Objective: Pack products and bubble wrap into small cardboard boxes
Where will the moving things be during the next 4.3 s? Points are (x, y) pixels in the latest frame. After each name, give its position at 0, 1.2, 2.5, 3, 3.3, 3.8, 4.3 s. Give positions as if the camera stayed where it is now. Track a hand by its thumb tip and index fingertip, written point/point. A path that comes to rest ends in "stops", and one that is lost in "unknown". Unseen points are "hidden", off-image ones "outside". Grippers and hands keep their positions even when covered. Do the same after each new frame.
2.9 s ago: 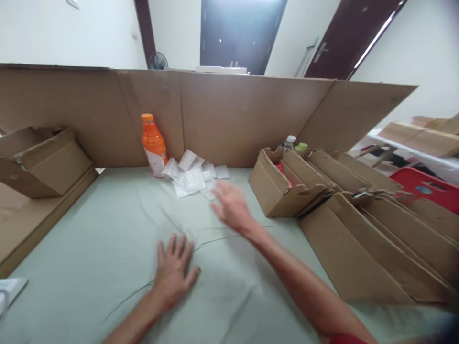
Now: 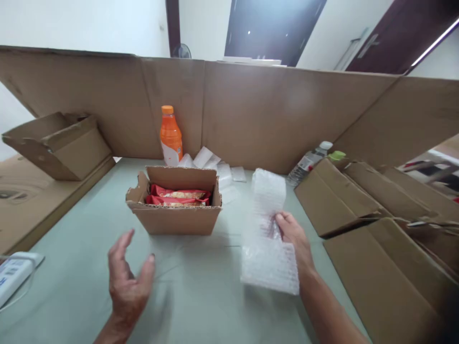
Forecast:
long strip of bubble wrap: (267, 234) (225, 276) (227, 287) (229, 279) (228, 291) (223, 298) (216, 288)
left hand: (153, 254)/(133, 232) (208, 331)/(224, 331) (206, 339)/(211, 294) (209, 339)/(212, 291) (208, 321)/(217, 286) (203, 326)/(212, 293) (191, 315)/(183, 276)
right hand: (272, 210)/(270, 213) (240, 243)/(237, 231) outside/(250, 327) outside/(224, 335) (249, 335)/(240, 321) (237, 336)/(228, 315) (228, 316)/(220, 303)

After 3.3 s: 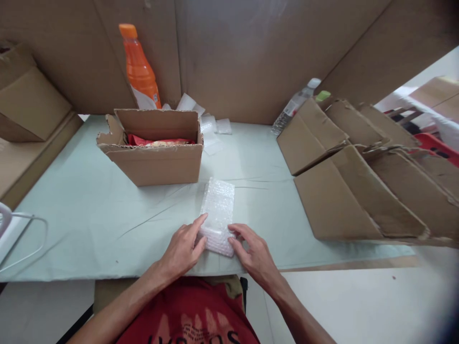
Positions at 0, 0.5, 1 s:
long strip of bubble wrap: (217, 217) (214, 222) (208, 217)
left hand: (203, 238)/(208, 215) (198, 240)/(205, 220) (188, 234)/(180, 213)
right hand: (233, 240)/(227, 234) (225, 243)/(218, 232) (218, 232)/(211, 225)

